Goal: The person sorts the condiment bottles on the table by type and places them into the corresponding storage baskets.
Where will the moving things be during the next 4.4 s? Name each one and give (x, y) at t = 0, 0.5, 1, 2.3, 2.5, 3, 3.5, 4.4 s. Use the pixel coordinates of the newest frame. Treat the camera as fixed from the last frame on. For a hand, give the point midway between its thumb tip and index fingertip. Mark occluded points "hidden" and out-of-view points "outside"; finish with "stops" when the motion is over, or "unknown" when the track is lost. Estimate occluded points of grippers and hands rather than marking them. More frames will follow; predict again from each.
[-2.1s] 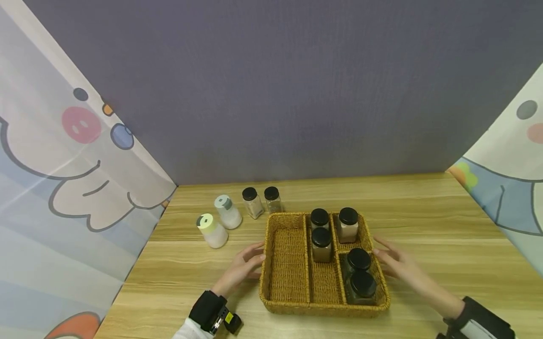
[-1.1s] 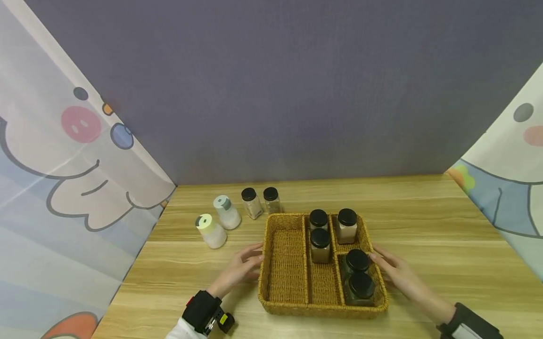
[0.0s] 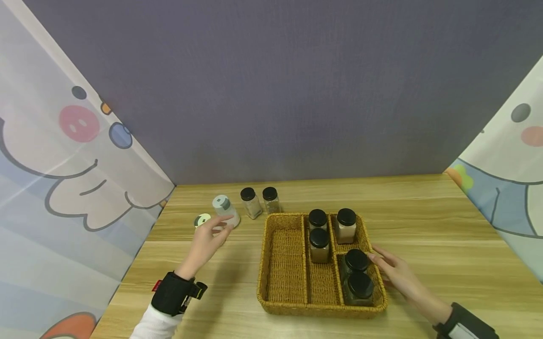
white shaker bottle with yellow cap: (205, 224) (205, 224) (205, 224) (213, 232) (213, 232) (213, 231) (216, 228) (232, 222)
left hand: (229, 226) (218, 221) (212, 221) (208, 222) (208, 222) (206, 221) (211, 219) (231, 212)

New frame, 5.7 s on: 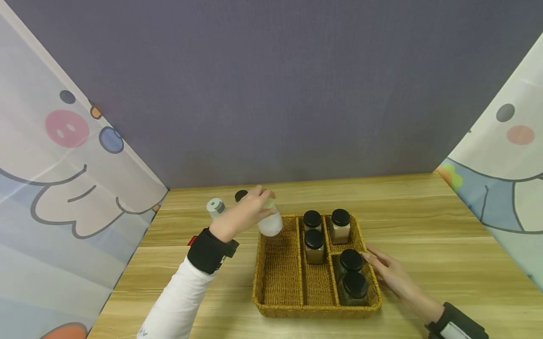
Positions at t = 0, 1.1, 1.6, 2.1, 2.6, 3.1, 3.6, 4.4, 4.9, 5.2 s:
white shaker bottle with yellow cap: (269, 218) (280, 230) stops
left hand: (274, 208) (287, 222) (288, 228) (289, 229) (289, 229) (289, 230) (284, 220) (262, 199) (250, 196) (249, 196)

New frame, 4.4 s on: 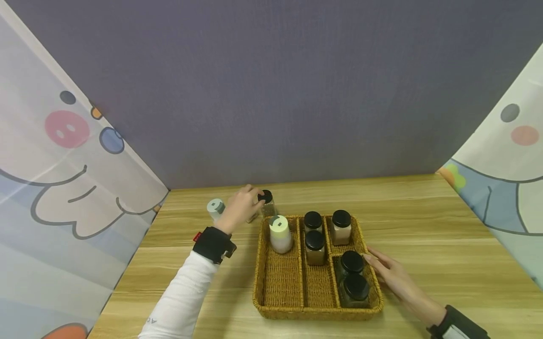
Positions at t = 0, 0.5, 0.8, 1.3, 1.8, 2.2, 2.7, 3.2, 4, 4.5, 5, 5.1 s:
black-lidded jar of pale seasoning: (246, 207) (246, 207) (246, 207) (248, 208) (247, 207) (246, 208) (246, 209) (244, 203) (245, 199) (256, 200) (266, 198) (269, 198)
left hand: (262, 200) (251, 196) (249, 197) (248, 198) (248, 199) (248, 199) (247, 200) (246, 195) (249, 192) (259, 191) (272, 191) (275, 191)

